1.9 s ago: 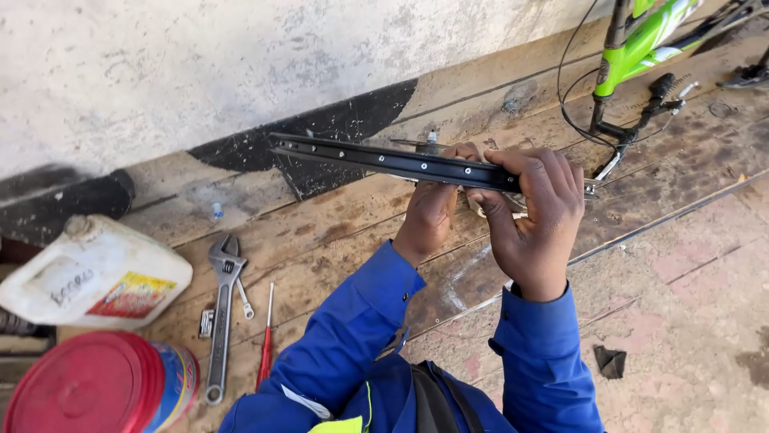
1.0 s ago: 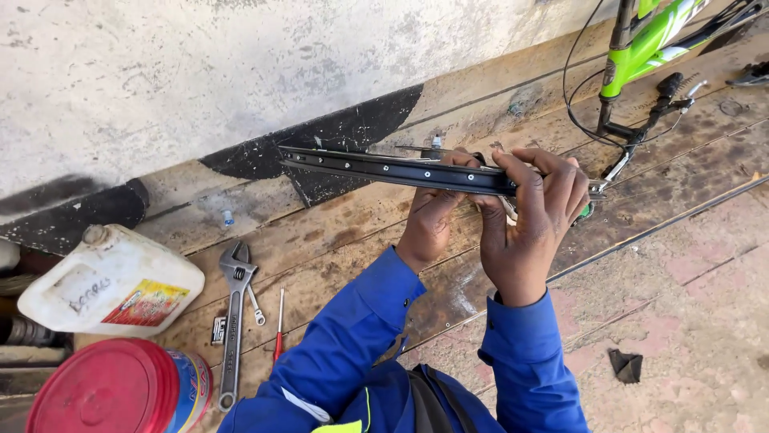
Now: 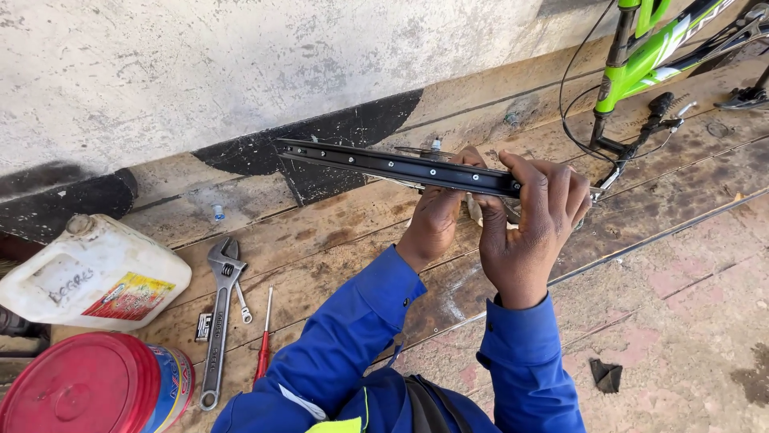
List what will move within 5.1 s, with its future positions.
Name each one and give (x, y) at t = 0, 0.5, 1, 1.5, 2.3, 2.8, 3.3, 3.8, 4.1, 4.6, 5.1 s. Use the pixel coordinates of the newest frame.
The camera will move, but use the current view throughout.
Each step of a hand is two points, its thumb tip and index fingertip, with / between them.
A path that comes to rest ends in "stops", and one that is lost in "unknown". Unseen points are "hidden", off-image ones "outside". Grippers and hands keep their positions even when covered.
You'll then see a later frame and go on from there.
black-rimmed spoked bicycle wheel: (435, 171) (435, 171) (434, 173) (433, 176) (437, 178) (439, 177) (438, 177) (436, 178) (435, 176) (440, 158) (448, 159)
left hand: (468, 173)/(479, 199) (476, 178)/(490, 183) (475, 172)/(482, 182) (469, 174)/(476, 188) (466, 182)/(472, 182) (478, 180)/(478, 194) (477, 177)/(475, 193) (479, 182)/(478, 189) (469, 189)/(480, 154) (442, 181)/(443, 171) (460, 173)/(464, 158)
right hand: (487, 191)/(502, 155) (489, 190)/(503, 155) (485, 192)/(501, 159) (485, 201)/(499, 166) (483, 199)/(498, 167) (486, 201)/(502, 167) (488, 202)/(501, 166) (487, 197)/(500, 169) (464, 188)/(475, 162) (478, 164)/(491, 144) (489, 173)/(499, 152)

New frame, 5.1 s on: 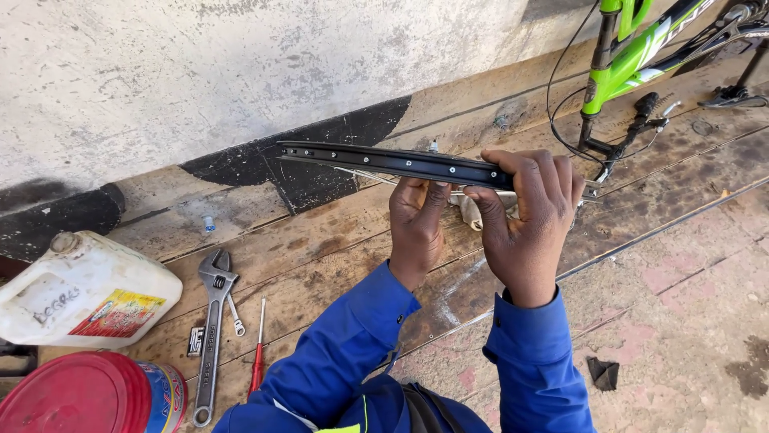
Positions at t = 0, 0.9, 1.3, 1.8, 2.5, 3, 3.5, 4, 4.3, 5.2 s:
left hand: (447, 181)/(451, 166) (445, 176)/(456, 170) (444, 182)/(449, 169) (451, 179)/(457, 173) (442, 171)/(460, 180) (443, 177)/(453, 176) (448, 168)/(452, 190) (441, 174)/(460, 171) (444, 174)/(453, 184) (442, 178)/(458, 173)
right hand: (474, 183)/(484, 161) (471, 182)/(484, 163) (474, 183)/(484, 161) (477, 185)/(488, 162) (472, 187)/(485, 166) (470, 187)/(483, 166) (473, 184)/(486, 164) (474, 186)/(486, 165) (475, 187)/(487, 168) (457, 199)/(480, 167)

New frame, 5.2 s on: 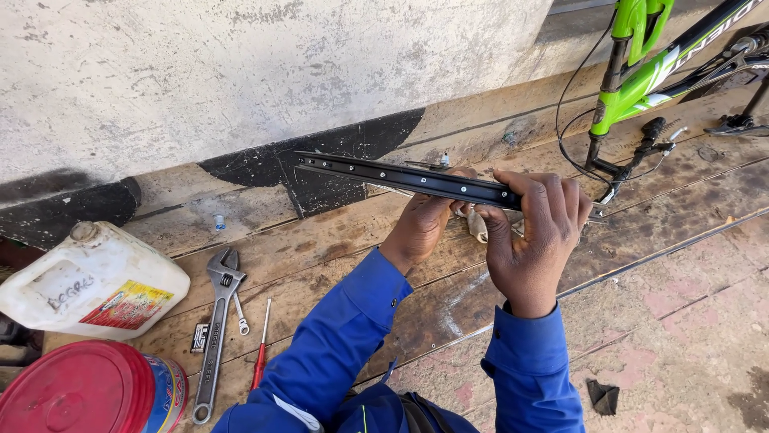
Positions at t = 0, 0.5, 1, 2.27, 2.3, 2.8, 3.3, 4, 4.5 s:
black-rimmed spoked bicycle wheel: (443, 184) (443, 186) (443, 186) (441, 189) (440, 190) (442, 189) (443, 184) (443, 170) (441, 169)
left hand: (456, 187)/(472, 183) (457, 185)/(473, 188) (460, 186)/(470, 190) (453, 189)/(467, 191) (454, 190)/(467, 190) (456, 199)/(464, 192) (454, 202)/(462, 197) (466, 188)/(469, 197) (463, 215)/(483, 194)
right hand: (474, 206)/(498, 177) (475, 208)/(498, 179) (475, 208)/(496, 177) (472, 209)/(494, 182) (473, 209)/(494, 182) (475, 210)/(494, 182) (475, 207)/(496, 176) (486, 204)/(510, 172) (453, 211)/(485, 178)

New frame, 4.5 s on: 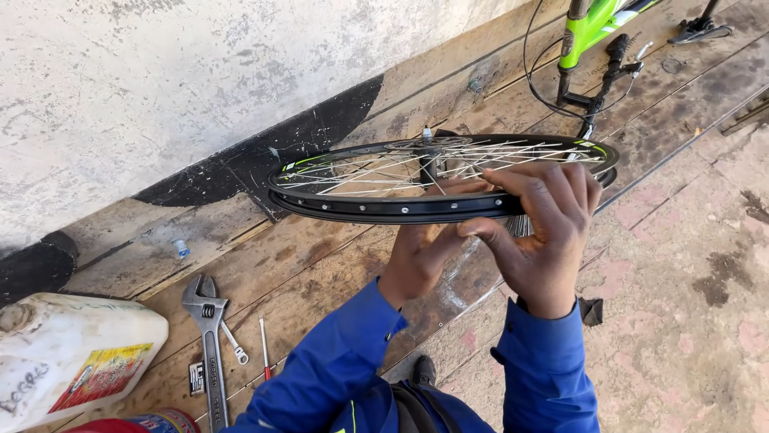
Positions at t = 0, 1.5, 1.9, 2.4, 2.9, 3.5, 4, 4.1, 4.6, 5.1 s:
black-rimmed spoked bicycle wheel: (433, 172) (433, 179) (428, 182) (423, 184) (428, 192) (442, 207) stops
left hand: (468, 224)/(484, 189) (446, 235)/(468, 225) (448, 238)/(455, 275) (450, 242)/(466, 260) (440, 292)/(436, 329) (463, 304)/(472, 296) (478, 308)/(480, 306) (479, 308)/(479, 307) (483, 306)/(477, 306) (485, 305)/(478, 303)
right hand: (459, 226)/(487, 175) (474, 254)/(495, 206) (464, 268)/(491, 224) (457, 277)/(485, 233) (460, 291)/(485, 245) (482, 314)/(497, 304) (502, 310)/(546, 296) (505, 314)/(523, 300) (491, 317)/(480, 317) (492, 316)/(482, 318)

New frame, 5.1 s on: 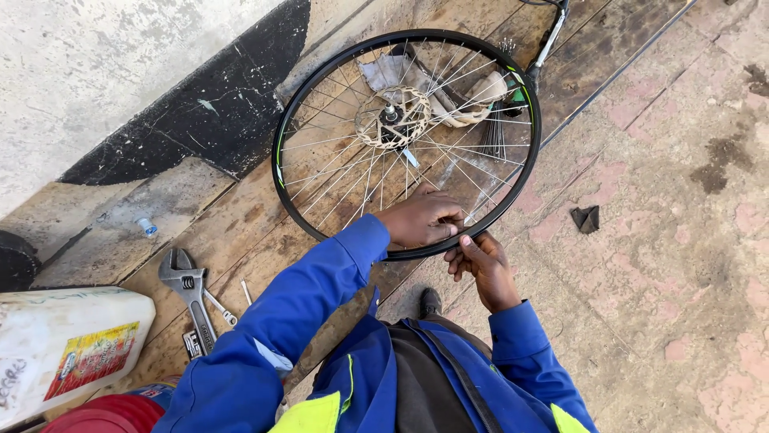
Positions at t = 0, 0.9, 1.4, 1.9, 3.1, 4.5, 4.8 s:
left hand: (456, 228)/(449, 227) (458, 228)/(449, 231) (450, 233)/(442, 233) (450, 229)/(445, 232) (478, 223)/(478, 218) stops
right hand: (466, 238)/(457, 241) (466, 239)/(455, 246) (465, 238)/(453, 246) (465, 237)/(452, 247) (492, 226)/(493, 221) (485, 234)/(489, 229) (484, 233)/(488, 230)

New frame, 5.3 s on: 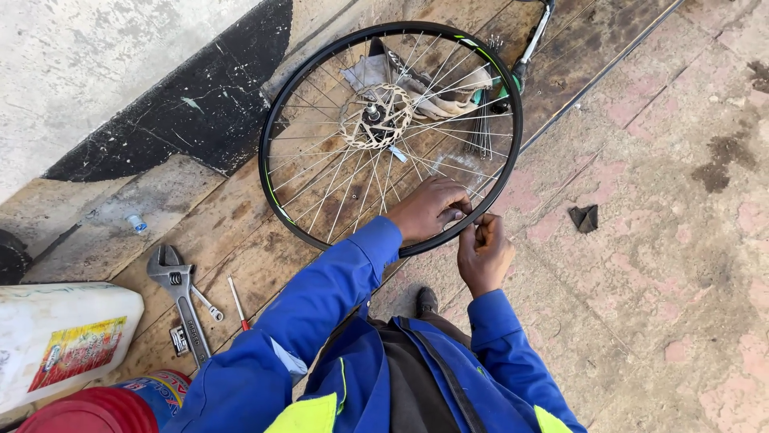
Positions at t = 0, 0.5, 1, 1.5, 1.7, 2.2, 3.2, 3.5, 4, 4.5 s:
right hand: (472, 227)/(473, 227) (471, 227)/(473, 226) (478, 224)/(479, 223) (485, 222)/(486, 221) (483, 218)/(486, 222) (493, 215)/(487, 212) (490, 216)/(499, 210) stops

